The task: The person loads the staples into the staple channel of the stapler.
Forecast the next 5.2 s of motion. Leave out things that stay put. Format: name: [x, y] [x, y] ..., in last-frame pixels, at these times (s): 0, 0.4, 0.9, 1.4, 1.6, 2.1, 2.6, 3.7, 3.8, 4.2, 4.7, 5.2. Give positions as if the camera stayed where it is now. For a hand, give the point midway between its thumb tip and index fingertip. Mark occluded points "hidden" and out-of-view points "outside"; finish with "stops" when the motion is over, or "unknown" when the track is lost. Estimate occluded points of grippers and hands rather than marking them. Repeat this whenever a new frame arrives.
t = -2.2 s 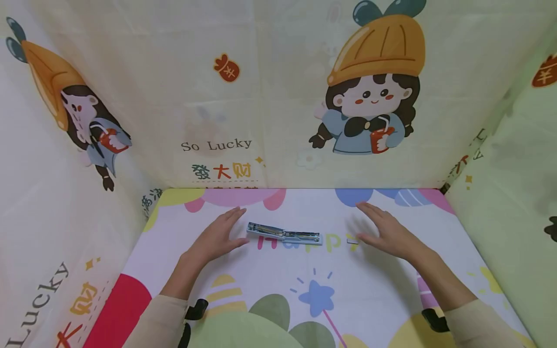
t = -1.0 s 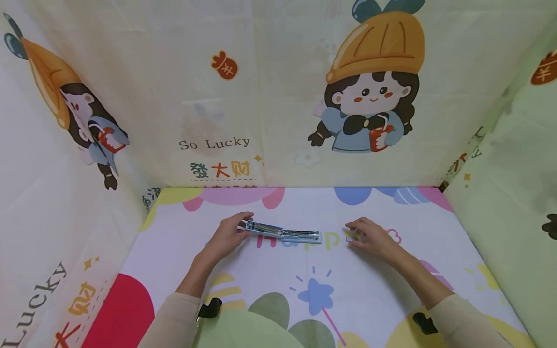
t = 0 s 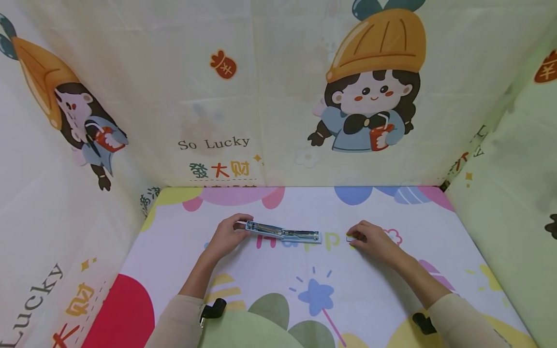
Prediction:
small strip of silver staples: [352, 239] [351, 240] [352, 238] [345, 234] [338, 232] [320, 228] [307, 229] [296, 232] stops
right hand: [351, 242] [351, 243] [352, 241] [346, 238] [339, 235] [319, 232] [305, 233] [294, 236] stops

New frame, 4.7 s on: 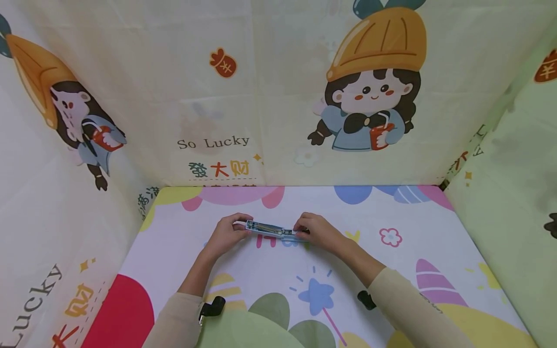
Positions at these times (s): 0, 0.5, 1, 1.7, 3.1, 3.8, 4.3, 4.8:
right hand: [294, 236] [294, 237] [294, 236] [294, 239] [310, 239] [312, 234] [315, 238] [316, 240]

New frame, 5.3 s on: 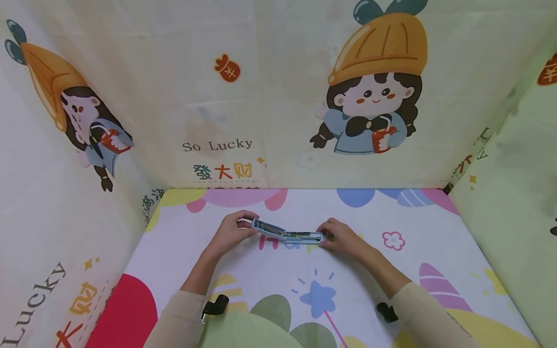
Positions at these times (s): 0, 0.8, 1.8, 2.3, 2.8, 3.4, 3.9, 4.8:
light blue stapler: [286, 235] [290, 234] [293, 233] [296, 233] [299, 233] [302, 233] stops
left hand: [257, 226] [266, 219] [281, 218] [288, 219] [297, 220] [305, 222] [314, 226] [315, 232]

